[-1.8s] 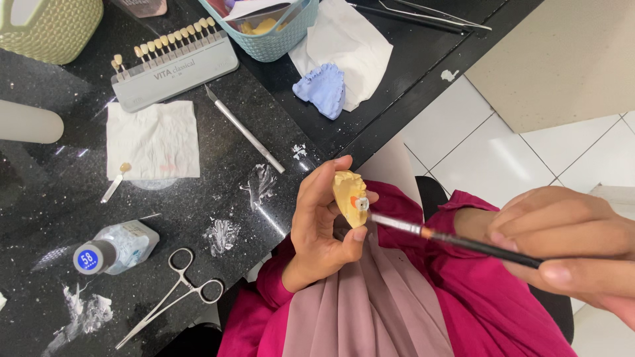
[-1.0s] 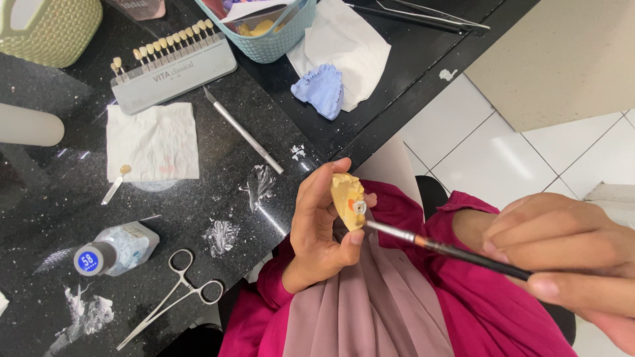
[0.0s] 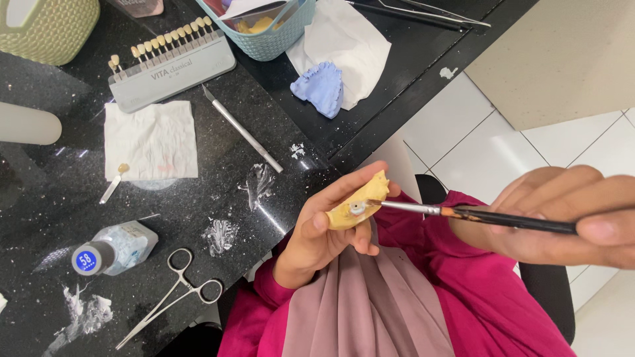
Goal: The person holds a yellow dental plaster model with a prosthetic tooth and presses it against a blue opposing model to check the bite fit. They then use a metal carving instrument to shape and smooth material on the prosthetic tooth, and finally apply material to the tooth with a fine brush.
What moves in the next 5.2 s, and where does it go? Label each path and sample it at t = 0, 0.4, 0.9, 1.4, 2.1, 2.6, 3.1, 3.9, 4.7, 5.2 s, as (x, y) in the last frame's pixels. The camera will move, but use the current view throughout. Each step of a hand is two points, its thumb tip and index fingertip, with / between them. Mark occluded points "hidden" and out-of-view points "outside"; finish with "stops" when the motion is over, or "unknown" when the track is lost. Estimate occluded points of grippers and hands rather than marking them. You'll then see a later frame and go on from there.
yellow dental plaster model: (359, 203) (363, 203) (359, 201) (359, 208) (361, 217) (360, 217) (358, 215) (358, 215) (359, 218) (359, 220)
fine black-handled brush: (531, 223) (526, 198) (550, 186) (473, 215) (493, 221) (493, 232) (493, 241) (488, 245) (495, 236) (496, 235)
left hand: (316, 212)/(377, 166) (317, 204)/(385, 170) (317, 210)/(381, 166) (336, 242)/(356, 159) (361, 263)/(344, 170) (354, 264)/(347, 169) (345, 260)/(347, 167) (346, 261)/(347, 165) (350, 264)/(347, 169) (344, 265)/(348, 172)
right hand: (534, 228)/(555, 216) outside/(570, 184) outside/(589, 177) (468, 217)/(482, 197) (448, 223)/(465, 204) (440, 231)/(460, 211) (434, 233)/(458, 214) (433, 232)/(456, 218) (439, 241)/(464, 215) (436, 239)/(461, 217)

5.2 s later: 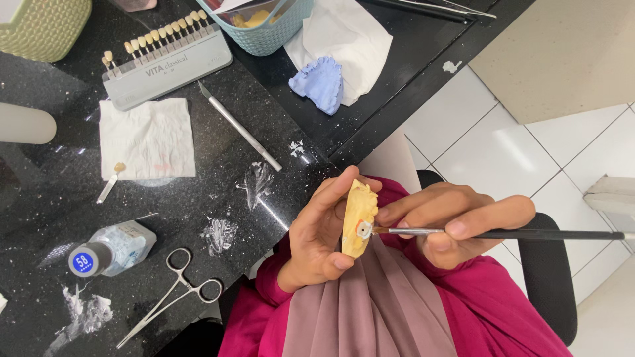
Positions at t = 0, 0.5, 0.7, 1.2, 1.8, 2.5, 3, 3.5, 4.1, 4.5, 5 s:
yellow dental plaster model: (359, 218) (355, 213) (347, 175) (344, 112) (366, 96) (364, 129) (369, 144) (362, 155) (361, 155) (361, 151) (361, 131)
fine black-handled brush: (499, 234) (505, 225) (483, 236) (219, 290) (102, 349) (141, 334) (152, 329) (134, 330) (128, 329) (120, 324) (73, 298)
left hand: (344, 264)/(349, 169) (334, 254)/(351, 164) (328, 208)/(341, 131) (325, 144)/(330, 84) (356, 123)/(352, 73) (356, 159)/(351, 97) (353, 180)/(358, 109) (344, 196)/(353, 117) (341, 198)/(351, 116) (343, 193)/(353, 113) (346, 166)/(351, 97)
right hand: (438, 238)/(464, 215) (449, 225)/(475, 205) (456, 239)/(461, 211) (173, 309)/(149, 287) outside/(84, 353) (177, 346)/outside (181, 344)/(172, 353) (166, 352)/(165, 353) (159, 343)/(151, 347) (158, 333)/(151, 328) (130, 310)/(113, 297)

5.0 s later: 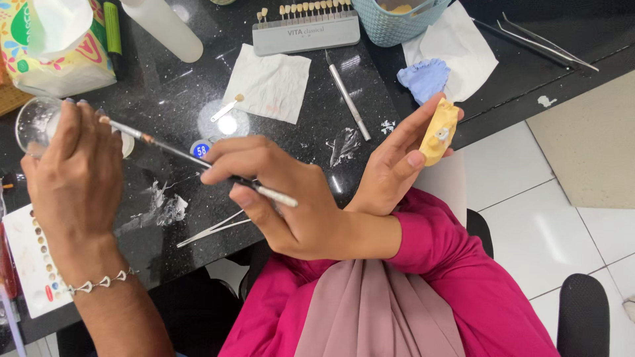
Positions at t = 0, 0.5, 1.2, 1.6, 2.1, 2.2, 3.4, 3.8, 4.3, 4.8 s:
yellow dental plaster model: (440, 132) (447, 107) (418, 106) (403, 111) (403, 131) (398, 137) (392, 173) stops
fine black-handled brush: (196, 161) hidden hidden hidden (536, 85) (529, 97) (480, 242) (486, 247) (493, 250) (486, 250)
left hand: (420, 155)/(436, 103) (431, 128)/(437, 84) (403, 125)/(411, 81) (393, 122)/(402, 78) (378, 139)/(404, 100) (370, 146)/(402, 110) (366, 186)/(397, 142) (365, 185)/(396, 142) (366, 185)/(396, 142) (361, 189)/(393, 143)
right hand: (229, 190)/(220, 176) outside (15, 97)/(25, 93) (101, 97)/(120, 90) (569, 91)/(552, 84) (560, 109)/(546, 100) (461, 228)/(495, 226) (462, 228)/(494, 226) (466, 230)/(497, 231) (463, 232)/(494, 233)

